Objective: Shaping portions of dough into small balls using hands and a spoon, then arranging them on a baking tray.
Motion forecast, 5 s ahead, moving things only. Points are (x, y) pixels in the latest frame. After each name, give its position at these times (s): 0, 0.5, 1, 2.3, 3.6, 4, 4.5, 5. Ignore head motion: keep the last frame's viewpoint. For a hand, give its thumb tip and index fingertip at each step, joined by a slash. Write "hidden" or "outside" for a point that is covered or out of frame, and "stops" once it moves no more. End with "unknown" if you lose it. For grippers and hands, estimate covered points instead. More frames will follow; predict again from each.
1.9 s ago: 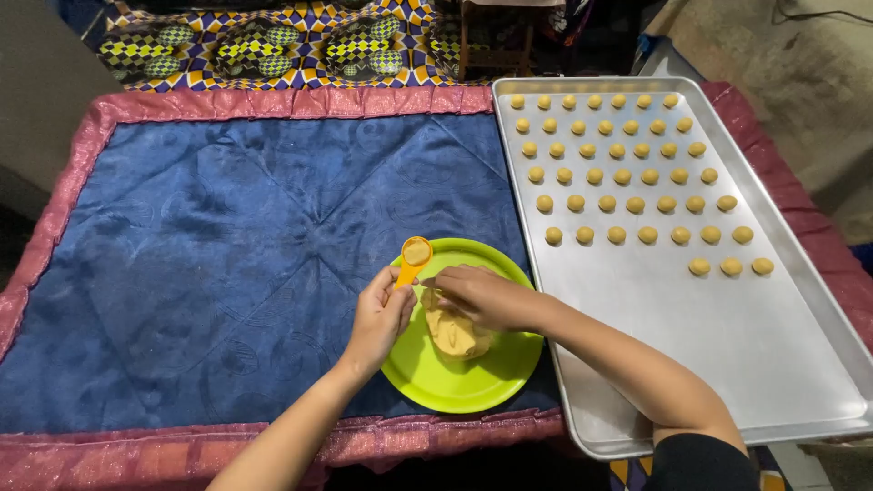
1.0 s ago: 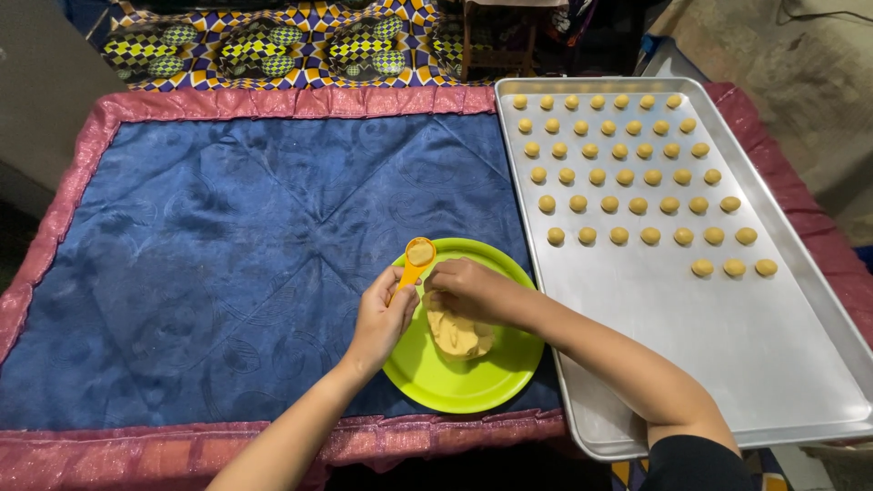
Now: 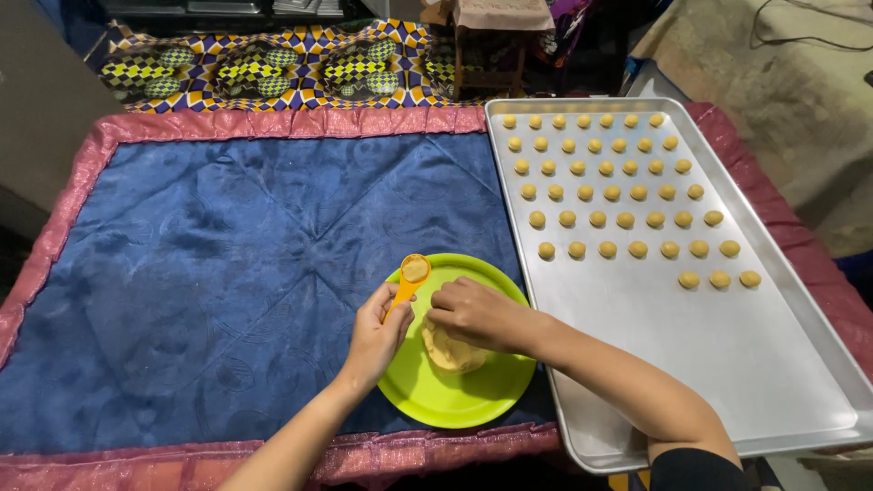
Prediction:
orange plastic measuring spoon: (406, 286) (411, 288) (413, 288) (413, 292) (432, 321) (429, 316) (423, 304) (412, 297)
small portion of yellow dough: (415, 269) (419, 271) (420, 273) (421, 276) (449, 301) (446, 299) (436, 287) (423, 278)
left hand: (405, 302)/(415, 300) (409, 305)/(419, 302) (410, 304)/(418, 302) (409, 308)/(418, 305) (430, 329)/(438, 327) (427, 326)/(434, 321) (419, 318)/(428, 312) (408, 311)/(420, 308)
right hand: (445, 317)/(436, 317) (451, 322)/(447, 326) (453, 323)/(439, 316) (458, 304)/(447, 296) (449, 297)/(441, 283) (446, 292)/(437, 286) (456, 268)/(445, 271) (461, 328)/(459, 316)

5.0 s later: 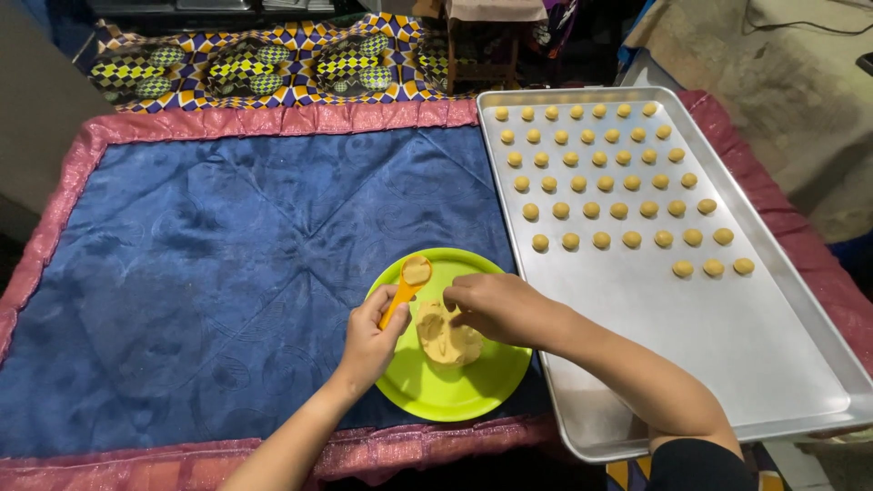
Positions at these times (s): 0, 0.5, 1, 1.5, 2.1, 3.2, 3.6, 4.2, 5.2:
orange plastic measuring spoon: (405, 291) (406, 291) (410, 294) (420, 309) (428, 310) (401, 304) stops
small portion of yellow dough: (416, 271) (418, 273) (425, 277) (442, 286) (446, 295) (454, 256) (467, 241) hidden hidden
left hand: (403, 305)/(414, 301) (404, 305)/(416, 301) (412, 310)/(424, 305) (424, 317)/(435, 315) (427, 324)/(436, 321) (417, 265)/(406, 228) (424, 201)/(463, 129) (472, 183)/(477, 181) (515, 253)/(552, 228)
right hand: (456, 320)/(454, 307) (461, 312)/(455, 315) (451, 305)/(458, 280) (434, 297)/(427, 273) (445, 297)/(441, 285) (466, 279)/(435, 242) (459, 254)/(452, 213) (490, 250)/(510, 173) (492, 301)/(455, 216)

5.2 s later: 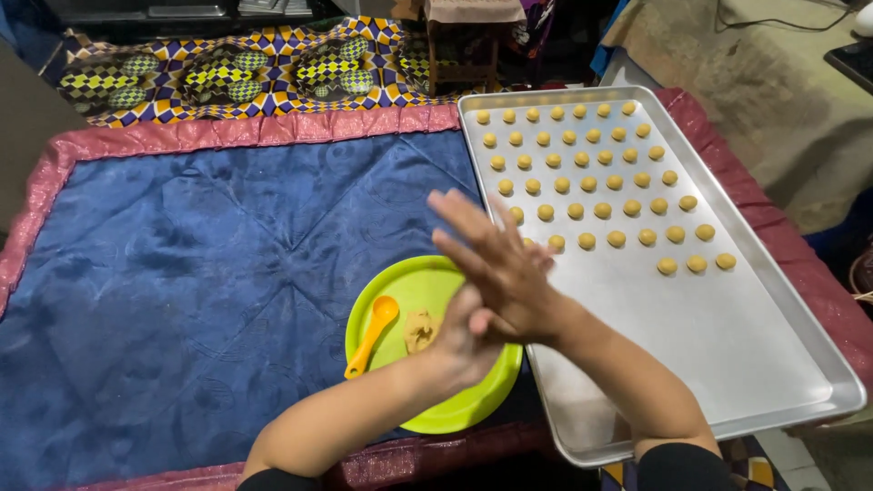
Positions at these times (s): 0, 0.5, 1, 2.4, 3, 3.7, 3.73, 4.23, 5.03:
left hand: (497, 272)/(534, 245) (454, 231)/(501, 210) (479, 244)/(521, 225) (498, 268)/(531, 246) (482, 260)/(513, 245) (484, 245)/(521, 233) (473, 239)/(510, 225) (502, 266)/(534, 243) (452, 247)/(500, 219)
right hand: (473, 327)/(432, 240) (463, 396)/(397, 310) (474, 374)/(417, 287) (468, 336)/(425, 248) (444, 314)/(424, 252) (468, 331)/(431, 229) (464, 336)/(427, 236) (450, 383)/(399, 294) (451, 375)/(404, 290)

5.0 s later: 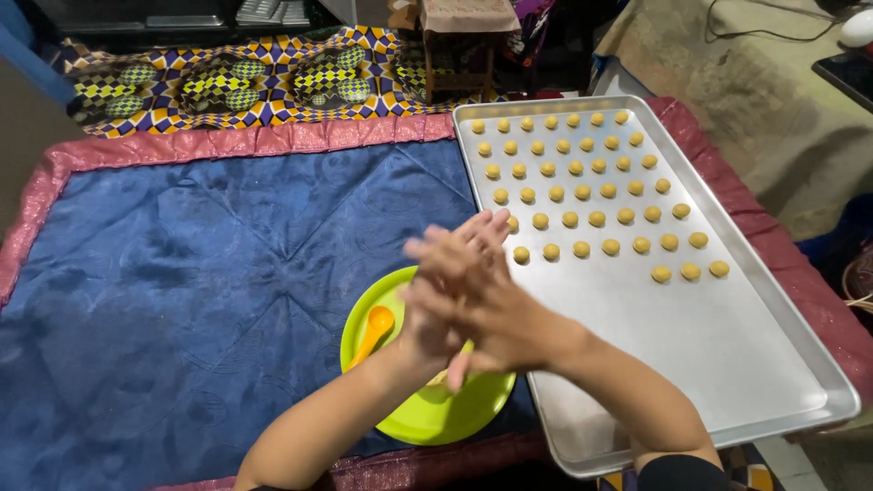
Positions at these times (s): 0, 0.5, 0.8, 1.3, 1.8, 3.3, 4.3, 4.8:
left hand: (446, 252)/(494, 223) (446, 247)/(498, 222) (449, 301)/(472, 234) (450, 255)/(492, 243) (453, 259)/(492, 236) (505, 311)/(527, 261) (473, 361)/(507, 264) (446, 248)/(504, 226)
right hand: (445, 379)/(398, 294) (451, 407)/(384, 323) (453, 365)/(407, 278) (456, 353)/(412, 263) (439, 360)/(399, 288) (457, 365)/(410, 277) (452, 403)/(390, 311) (458, 412)/(387, 323)

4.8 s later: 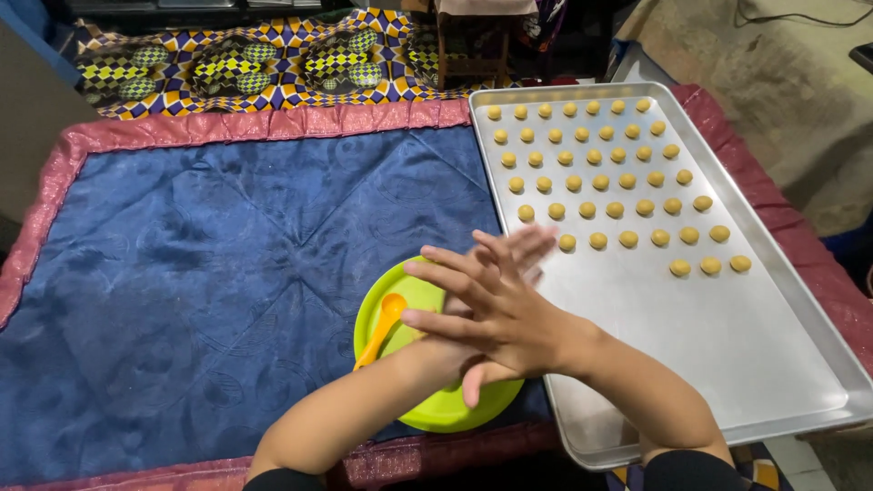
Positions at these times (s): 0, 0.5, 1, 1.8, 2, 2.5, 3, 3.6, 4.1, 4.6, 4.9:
left hand: (464, 235)/(523, 214) (478, 234)/(528, 216) (501, 246)/(543, 227) (463, 236)/(523, 214) (466, 235)/(525, 214) (466, 262)/(513, 212) (519, 328)/(531, 248) (482, 247)/(520, 229) (485, 243)/(528, 233) (429, 253)/(480, 205) (487, 263)/(530, 236)
right hand: (474, 400)/(403, 310) (476, 382)/(413, 293) (477, 357)/(427, 266) (481, 375)/(418, 285) (474, 358)/(422, 272) (467, 393)/(406, 296) (474, 373)/(418, 283) (478, 345)/(431, 255) (479, 333)/(439, 243) (470, 387)/(409, 292) (479, 351)/(430, 267)

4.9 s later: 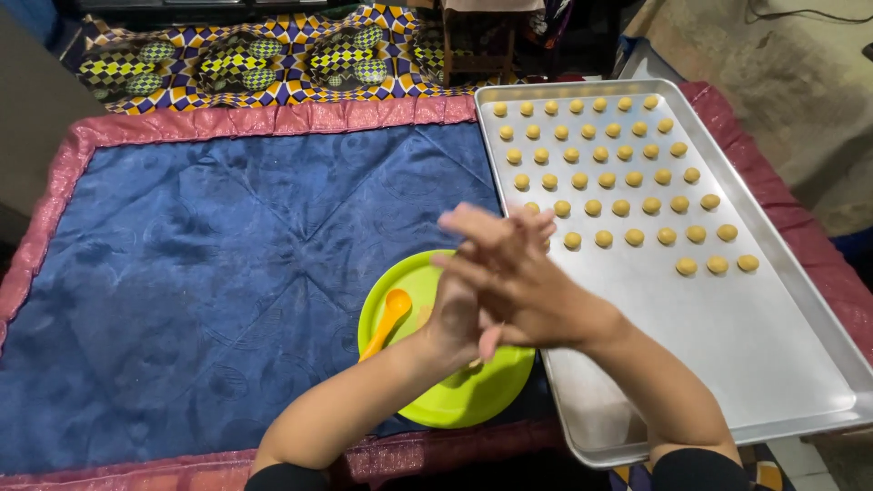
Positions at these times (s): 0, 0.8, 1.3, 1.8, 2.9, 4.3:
small portion of yellow dough: hidden (475, 249) (510, 245) (502, 249) (501, 252) hidden
left hand: (487, 259)/(530, 232) (465, 208)/(496, 181) (518, 247)/(533, 212) (525, 263)/(528, 215) (519, 259)/(527, 215) (500, 256)/(520, 210)
right hand: (478, 346)/(429, 263) (463, 262)/(465, 219) (493, 256)/(504, 216) (498, 259)/(503, 236) (497, 257)/(497, 234) (507, 250)/(483, 247)

